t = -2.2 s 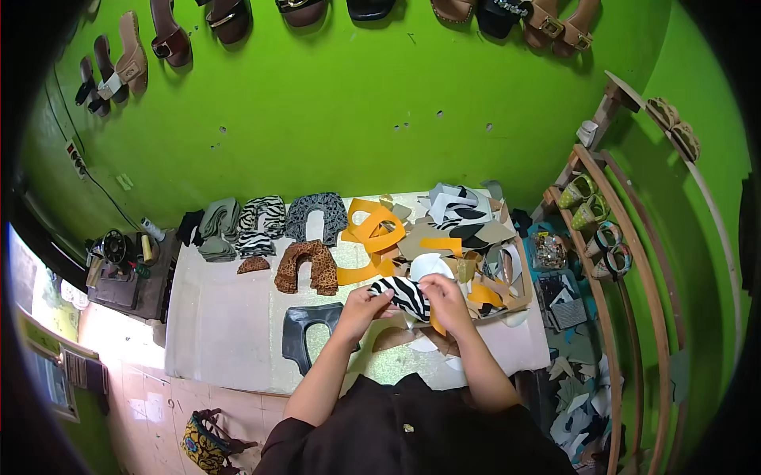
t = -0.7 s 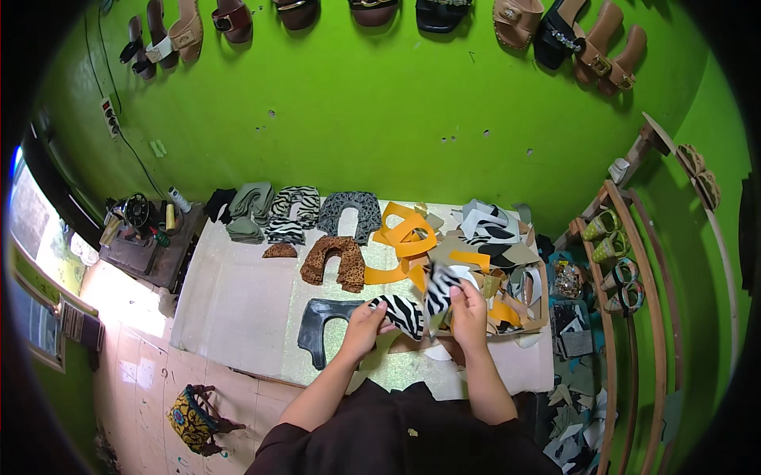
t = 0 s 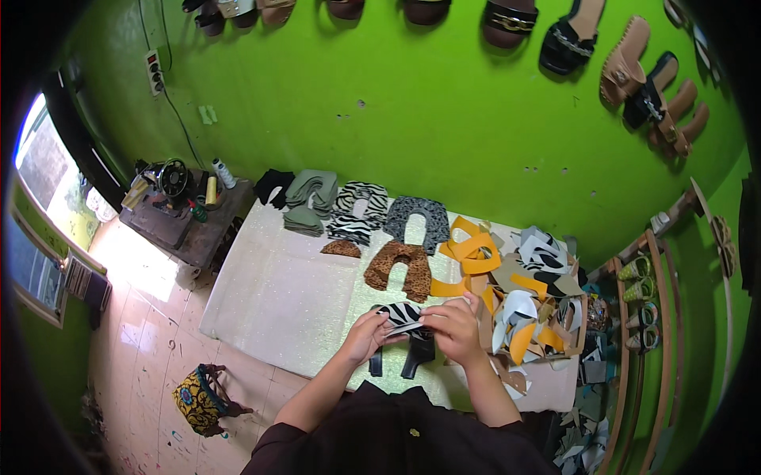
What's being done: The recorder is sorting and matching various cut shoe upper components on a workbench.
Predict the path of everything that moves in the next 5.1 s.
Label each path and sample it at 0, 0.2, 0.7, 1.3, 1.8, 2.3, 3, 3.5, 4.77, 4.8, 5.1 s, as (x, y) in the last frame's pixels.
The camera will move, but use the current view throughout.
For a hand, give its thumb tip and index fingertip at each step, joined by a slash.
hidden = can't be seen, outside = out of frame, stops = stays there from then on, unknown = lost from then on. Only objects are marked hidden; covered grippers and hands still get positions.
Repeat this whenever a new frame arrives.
zebra-print half-moon pieces: (402, 317) (376, 312) (336, 300) (337, 303) (354, 232) (345, 225) stops
zebra-print piece with grey backing: hidden hidden hidden hidden hidden hidden hidden hidden (466, 304) (464, 304) (447, 305)
left hand: (385, 313)/(400, 309) (361, 311)/(383, 304) (331, 299)/(325, 283) (326, 310)/(327, 302) (313, 277)/(302, 261) (306, 285)/(297, 268) (419, 315)/(416, 301) (493, 345)/(498, 332) (460, 308)/(459, 307) (458, 308)/(457, 306) (442, 309)/(441, 308)
right hand: (429, 325)/(423, 319) (401, 321)/(393, 314) (350, 312)/(352, 302) (348, 309)/(347, 302) (369, 236)/(374, 230) (359, 232)/(363, 223) (503, 274)/(507, 268) (523, 276)/(530, 266) (513, 262)/(505, 251) (513, 258)/(505, 249) (519, 256)/(513, 252)

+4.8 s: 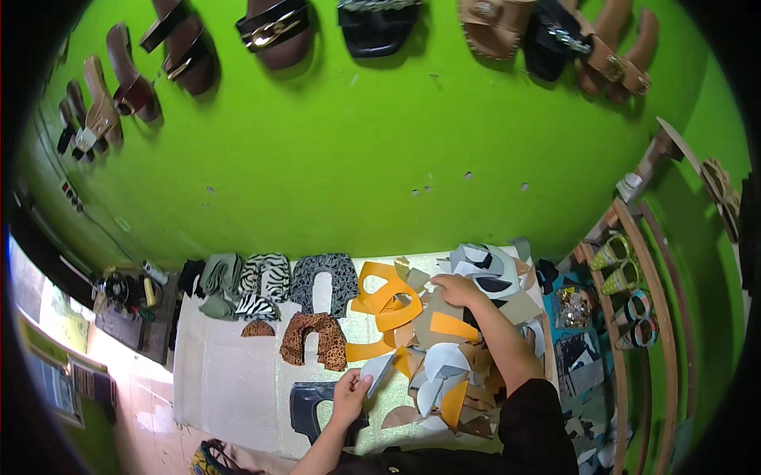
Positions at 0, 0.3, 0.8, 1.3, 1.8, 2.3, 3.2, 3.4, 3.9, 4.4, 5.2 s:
zebra-print piece with grey backing: (378, 369) (362, 371) (364, 372) (354, 378) (292, 405) (236, 399) (237, 360) (250, 304) (271, 306) (273, 308) (253, 310)
leopard-print half-moon piece: hidden hidden hidden (417, 277) (310, 341) (265, 328) (243, 330) (243, 330) (243, 330) (243, 330) (251, 332)
left hand: (370, 376)/(371, 373) (356, 378)/(358, 375) (359, 378)/(360, 376) (348, 382)/(351, 377) (286, 407)/(291, 408) (231, 405)/(232, 399) (229, 351)/(240, 351) (232, 315)/(232, 303) (271, 320)/(269, 292) (272, 321)/(270, 300) (261, 346)/(250, 325)
right hand: (442, 289)/(431, 280) (456, 279)/(448, 274) (458, 284)/(453, 280) (426, 276)/(431, 267) (320, 341)/(318, 336) (270, 325)/(276, 321) (247, 346)/(244, 344) (270, 297)/(272, 293) (272, 319)/(272, 294) (277, 324)/(282, 305) (265, 340)/(274, 326)

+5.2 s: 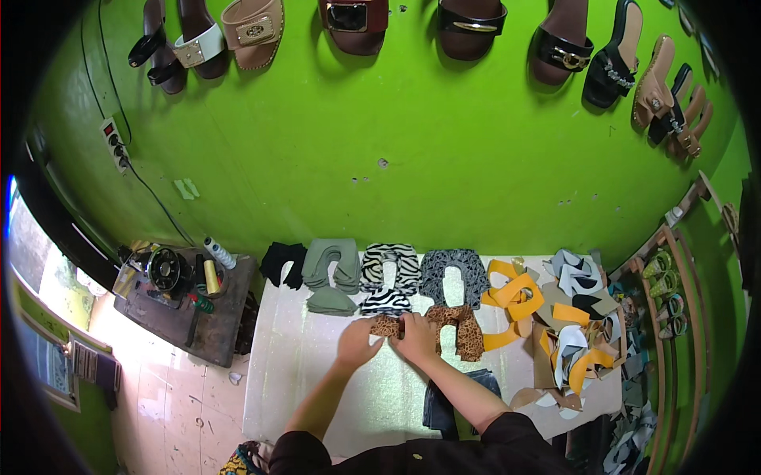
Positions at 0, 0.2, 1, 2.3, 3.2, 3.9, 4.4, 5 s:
left hand: (382, 341)/(374, 319) (385, 337)/(370, 319) (389, 340)/(389, 327) (536, 389)/(538, 374) (528, 396)/(533, 388) (535, 386)/(538, 380) (536, 367)/(549, 353) (555, 347)/(551, 344)
right hand: (392, 335)/(404, 319) (396, 341)/(406, 331) (399, 333)/(404, 331) (565, 380)/(584, 364) (568, 369)/(576, 352) (590, 353)/(590, 354) (556, 382)/(553, 367) (600, 351)/(600, 345)

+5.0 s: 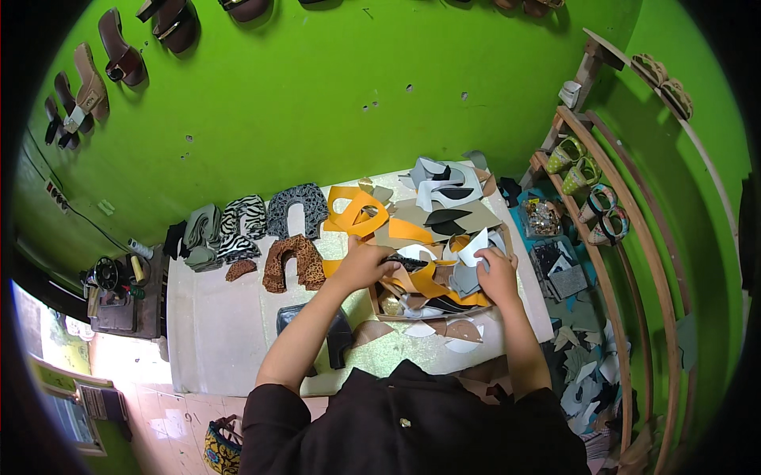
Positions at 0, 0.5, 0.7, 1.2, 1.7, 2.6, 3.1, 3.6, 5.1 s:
grey and black patterned half-moon piece: (402, 261) (407, 249) (415, 251) (414, 231) (404, 232) (351, 336) (332, 335) (339, 343) (386, 347)
tan half-moon piece: (371, 332) (371, 332) (371, 332) (371, 332) (371, 332) (371, 332) (371, 332) (368, 332) (466, 322)
yellow cut shoe upper: (433, 283) (425, 277) (430, 270) (421, 268) (440, 272) (471, 280) stops
left hand: (394, 264)/(392, 262) (412, 256)/(409, 236) (405, 248)/(399, 237) (402, 218)/(400, 211) (398, 218)/(404, 205) (358, 313)/(354, 293) (331, 317)/(334, 304) (339, 325)/(344, 314) (391, 327)/(396, 320)
right hand: (479, 265)/(478, 258) (441, 267)/(443, 246) (448, 260)/(447, 247) (463, 262)/(477, 233) (463, 262)/(462, 260) (426, 320)/(427, 301) (390, 349)/(385, 328) (383, 341)/(385, 320) (474, 332)/(478, 318)

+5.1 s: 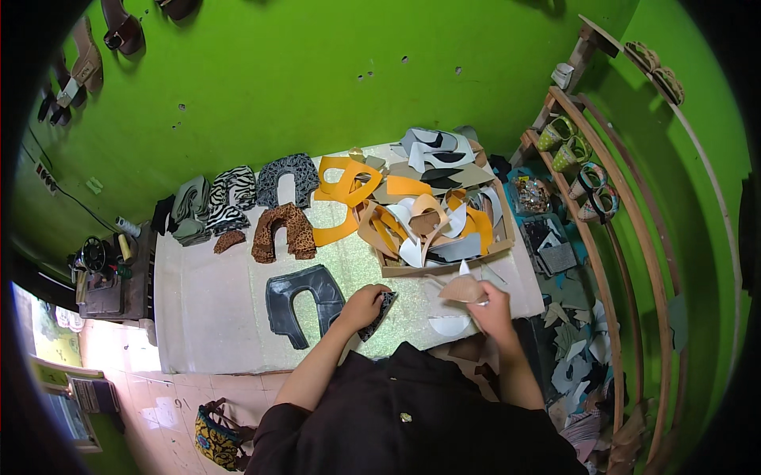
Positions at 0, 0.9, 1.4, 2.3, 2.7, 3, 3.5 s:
grey and black patterned half-moon piece: (379, 313) (388, 306) (397, 308) (386, 302) stops
tan half-moon piece: (460, 289) (444, 230) (444, 230) (444, 230) (444, 230) hidden hidden
white half-moon piece: (448, 324) (446, 321) (478, 252) (479, 224) hidden hidden hidden
bunch of yellow, tan and white cut pieces: hidden hidden hidden hidden (427, 224) (426, 228) (436, 210)
left hand: (382, 297)/(387, 290) (384, 322)/(383, 289) (388, 320)/(398, 291) (397, 286)/(403, 276) (370, 242)/(363, 226) (371, 239)/(366, 221) (380, 232)/(380, 213)
right hand: (467, 300)/(471, 287) (442, 327)/(457, 309) (468, 252)/(480, 246) (480, 290)/(489, 281) (460, 234)/(473, 215) (408, 255)/(408, 230) (447, 220)/(443, 216)

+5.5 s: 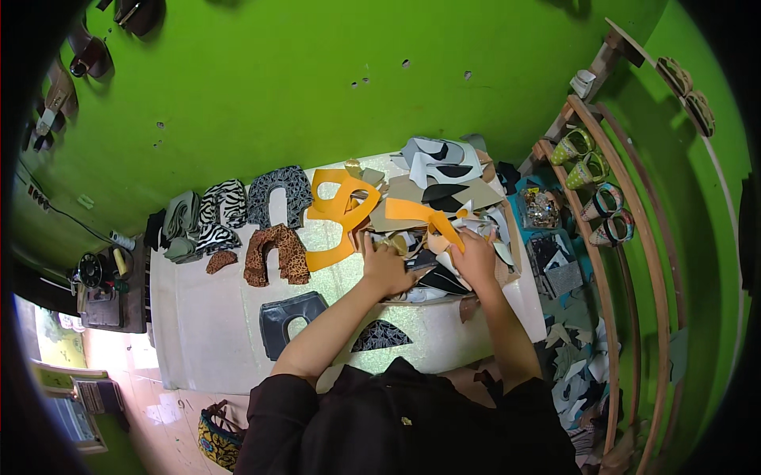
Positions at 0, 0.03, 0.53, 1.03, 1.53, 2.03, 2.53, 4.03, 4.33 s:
bunch of yellow, tan and white cut pieces: (446, 233) (446, 232) (452, 228) (460, 220) (457, 225) (460, 221) hidden (467, 226) (467, 226)
left hand: (406, 274)/(398, 264) (410, 274)/(402, 262) (409, 257)/(412, 253) (396, 259)/(408, 249) (416, 273)/(417, 269) (441, 275)/(447, 267) (442, 268)/(445, 263) (363, 345)/(354, 340) (365, 347)/(357, 340)
right hand: (451, 247)/(456, 235) (453, 245)/(458, 234) (458, 241)/(461, 230) (469, 232)/(473, 226) (463, 237)/(469, 229) (465, 234)/(473, 215) unknown

